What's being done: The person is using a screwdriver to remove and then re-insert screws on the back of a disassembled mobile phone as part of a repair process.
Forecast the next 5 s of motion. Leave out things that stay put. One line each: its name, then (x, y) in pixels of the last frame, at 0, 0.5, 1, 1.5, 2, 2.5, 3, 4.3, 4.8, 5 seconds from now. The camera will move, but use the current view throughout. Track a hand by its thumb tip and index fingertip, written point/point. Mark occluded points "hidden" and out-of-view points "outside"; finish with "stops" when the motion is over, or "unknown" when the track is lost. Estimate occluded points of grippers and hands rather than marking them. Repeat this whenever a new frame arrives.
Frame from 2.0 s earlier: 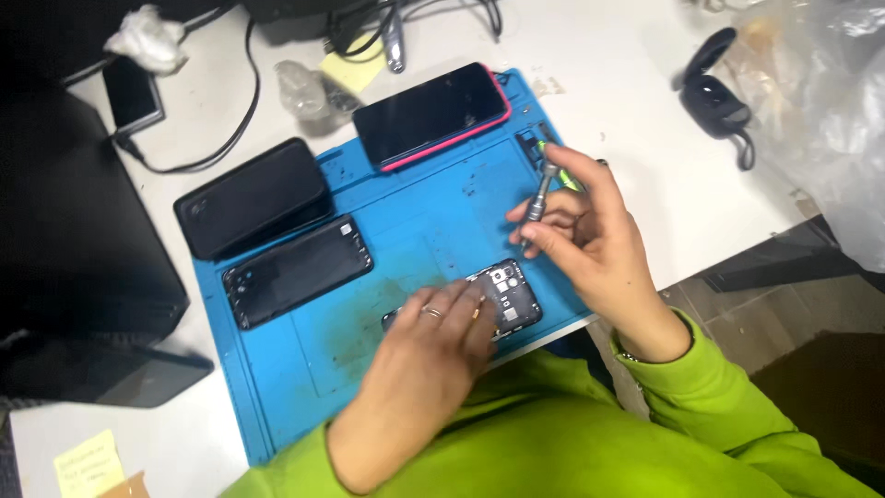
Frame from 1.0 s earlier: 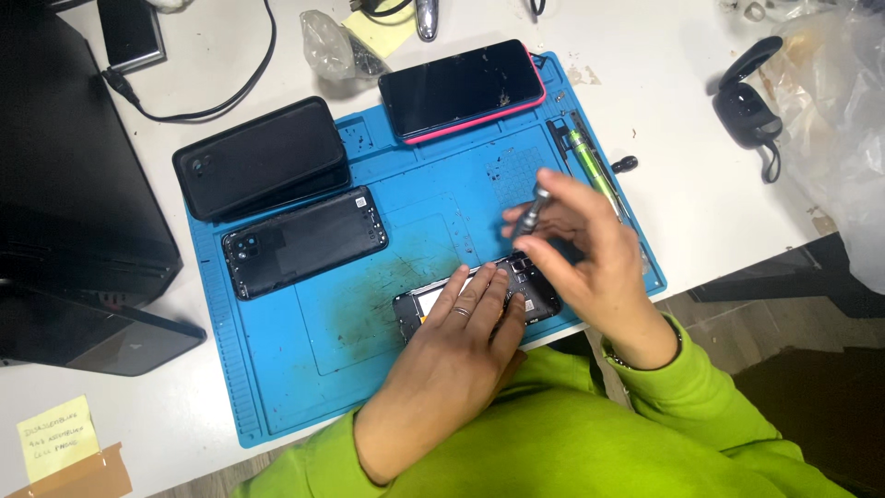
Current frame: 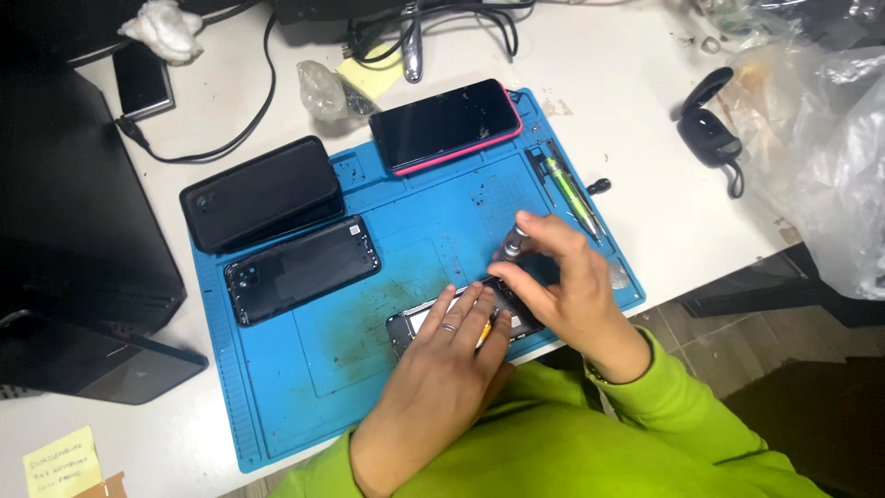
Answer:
silver precision screwdriver: (512, 245) (506, 247) (506, 248) (504, 246) (528, 236) (601, 210) (594, 214) (589, 213) (559, 220) (556, 223)
left hand: (514, 359)/(507, 316) (514, 362)/(510, 320) (513, 361)/(507, 317) (510, 366)/(509, 316) (440, 278)/(447, 268) (439, 252)/(429, 264) (500, 257)/(509, 260) (518, 265)/(522, 265) (508, 344)/(520, 297) (540, 360)/(541, 326)
right hand: (493, 270)/(524, 219) (508, 269)/(507, 220) (498, 272)/(515, 217) (507, 268)/(504, 218) (520, 252)/(546, 188) (591, 233)/(642, 169) (582, 236)/(630, 172) (576, 237)/(625, 170) (547, 243)/(584, 177) (542, 246)/(578, 178)

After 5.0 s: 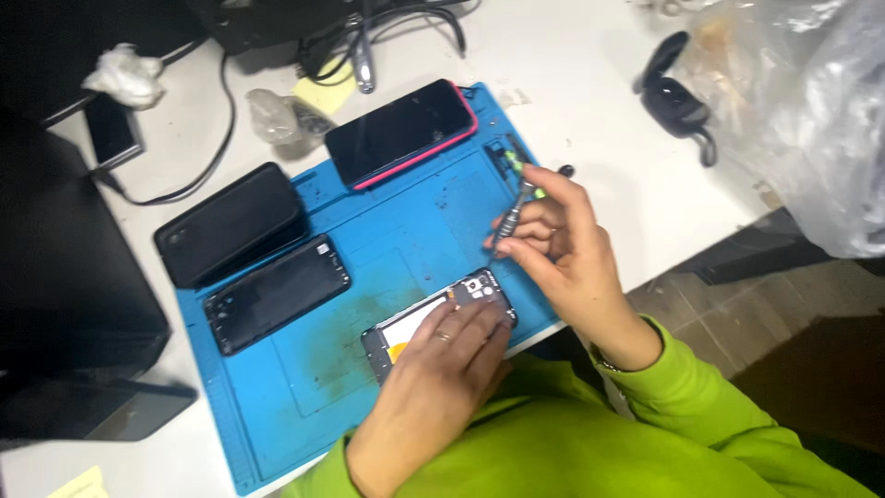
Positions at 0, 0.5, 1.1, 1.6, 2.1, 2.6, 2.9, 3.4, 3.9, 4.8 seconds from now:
silver precision screwdriver: (510, 220) (507, 219) (502, 227) (486, 243) (481, 259) (500, 237) (482, 245) (495, 230) (554, 209) (539, 219)
left hand: (512, 359)/(509, 325) (508, 357)/(506, 325) (505, 354)/(506, 326) (504, 357)/(506, 327) (501, 354)/(506, 329) (514, 369)/(510, 329) (508, 366)/(508, 329) (501, 362)/(500, 326) (501, 361)/(499, 325) (400, 255)/(399, 248)
right hand: (500, 245)/(526, 172) (501, 244)/(522, 173) (497, 252)/(513, 187) (494, 263)/(483, 208) (479, 276)/(472, 237) (480, 263)/(505, 208) (486, 264)/(479, 214) (473, 258)/(505, 192) (544, 221)/(592, 149) (530, 234)/(567, 164)

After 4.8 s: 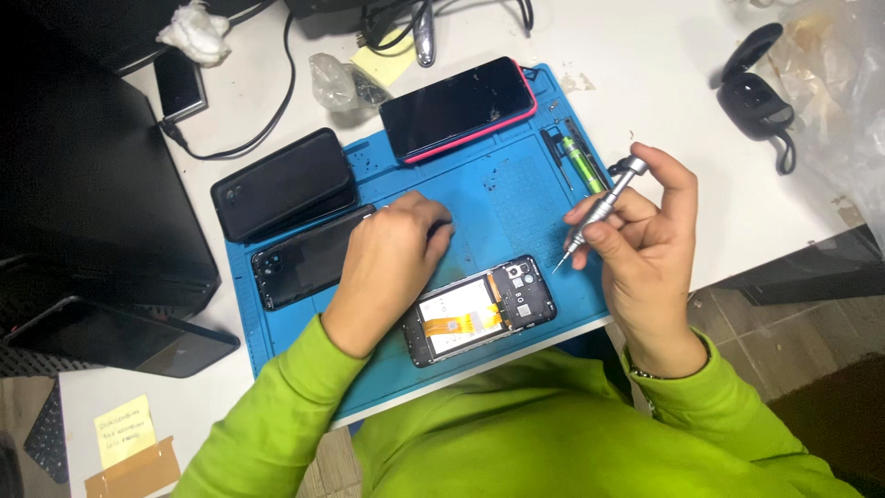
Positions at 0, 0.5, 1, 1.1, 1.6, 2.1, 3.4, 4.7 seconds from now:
silver precision screwdriver: (599, 210) (599, 207) (611, 211) stops
left hand: (445, 233)/(445, 227) (451, 228)/(451, 224) (555, 311)/(554, 315) (553, 312)/(553, 315) (562, 310)/(559, 308) (560, 308)/(555, 311) (557, 326)/(565, 309) (557, 329)/(564, 312)

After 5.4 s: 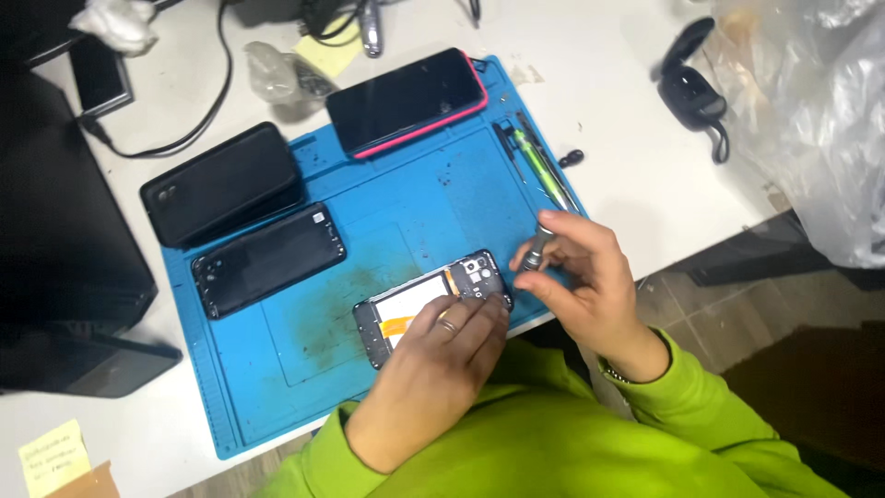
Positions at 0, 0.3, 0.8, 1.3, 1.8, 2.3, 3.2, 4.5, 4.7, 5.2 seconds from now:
silver precision screwdriver: (534, 255) (529, 260) (525, 266) (521, 298) (527, 295) (544, 279) (534, 291) (542, 273) (583, 220) (542, 211)
left hand: (491, 341)/(507, 316) (491, 339)/(501, 314) (491, 337)/(499, 313) (495, 340)/(500, 320) (490, 345)/(502, 316) (489, 345)/(498, 313) (492, 340)/(500, 313) (491, 364)/(500, 323) (384, 268)/(403, 256) (401, 226)/(396, 235)
right hand: (519, 280)/(544, 218) (514, 287)/(539, 226) (513, 298)/(532, 242) (509, 326)/(533, 287) (524, 310)/(542, 283) (520, 296)/(577, 264) (533, 311)/(563, 277) (524, 296)/(573, 231) (556, 229)/(630, 186) (523, 233)/(583, 168)

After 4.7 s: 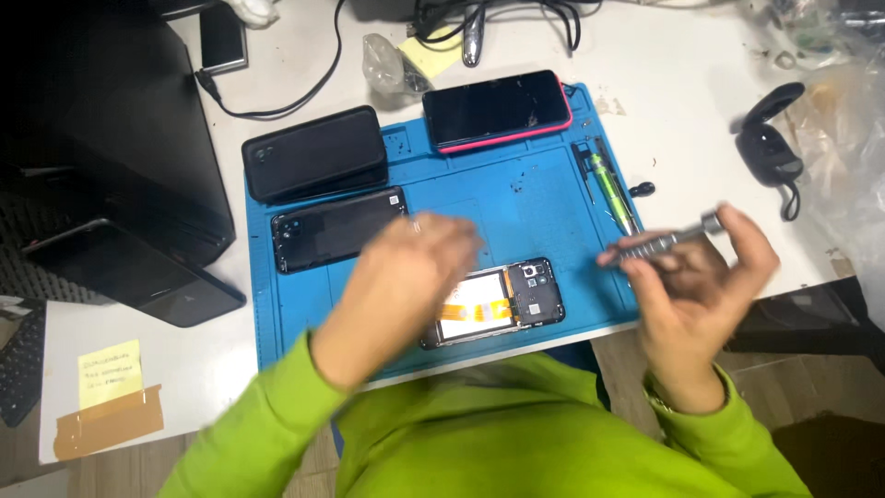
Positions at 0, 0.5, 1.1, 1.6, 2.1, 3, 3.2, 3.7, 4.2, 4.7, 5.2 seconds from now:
silver precision screwdriver: (661, 242) (621, 228) (620, 230) (620, 232) (622, 231) (621, 230) (622, 230) (622, 230) (623, 231) (593, 231) (580, 234)
left hand: (457, 254)/(476, 247) (472, 222)/(467, 228) (481, 220)/(474, 216) (535, 265)/(532, 268) (545, 268)/(541, 268) (542, 272)/(540, 269) (544, 264)/(536, 270) (538, 276)/(540, 271) (550, 270)/(541, 270) (537, 271)/(538, 254) (524, 284)/(530, 263)
right hand: (628, 248)/(719, 215) (597, 245)/(671, 194) (592, 249)/(666, 194) (597, 254)/(669, 195) (594, 254)/(666, 194) (594, 253)/(663, 192) (595, 253)/(664, 192) (596, 254)/(666, 192) (597, 255)/(664, 192) (568, 258)/(622, 195) (558, 258)/(611, 204)

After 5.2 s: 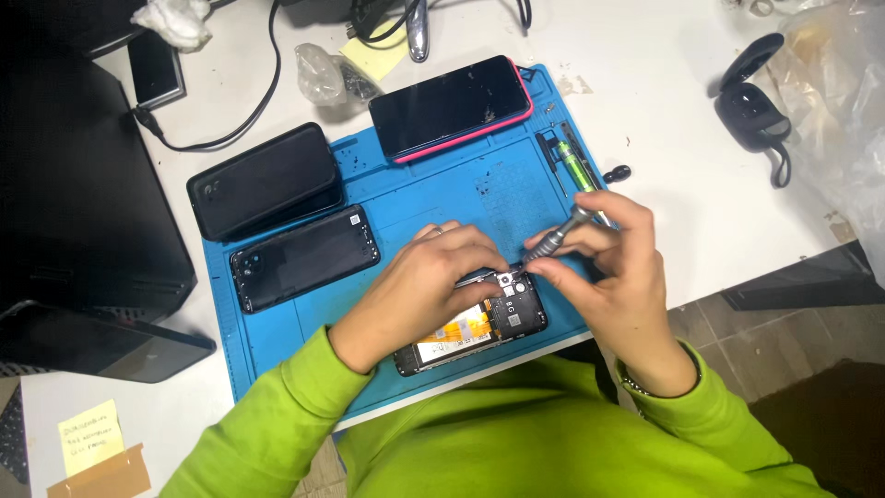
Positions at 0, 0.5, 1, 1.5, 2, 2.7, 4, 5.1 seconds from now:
silver precision screwdriver: (552, 241) (554, 240) (570, 239) (578, 240) (573, 243) (586, 243) (590, 246) (595, 243)
left hand: (502, 297)/(506, 273) (502, 296)/(504, 273) (511, 289)/(512, 277) (516, 278)/(513, 277) (517, 283)/(514, 277) (525, 281)/(517, 279) (516, 288)/(520, 280) (515, 277)/(512, 279)
right hand: (531, 268)/(580, 204) (531, 266)/(582, 203) (549, 267)/(611, 205) (554, 266)/(625, 210) (552, 270)/(619, 212) (563, 269)/(631, 213) stops

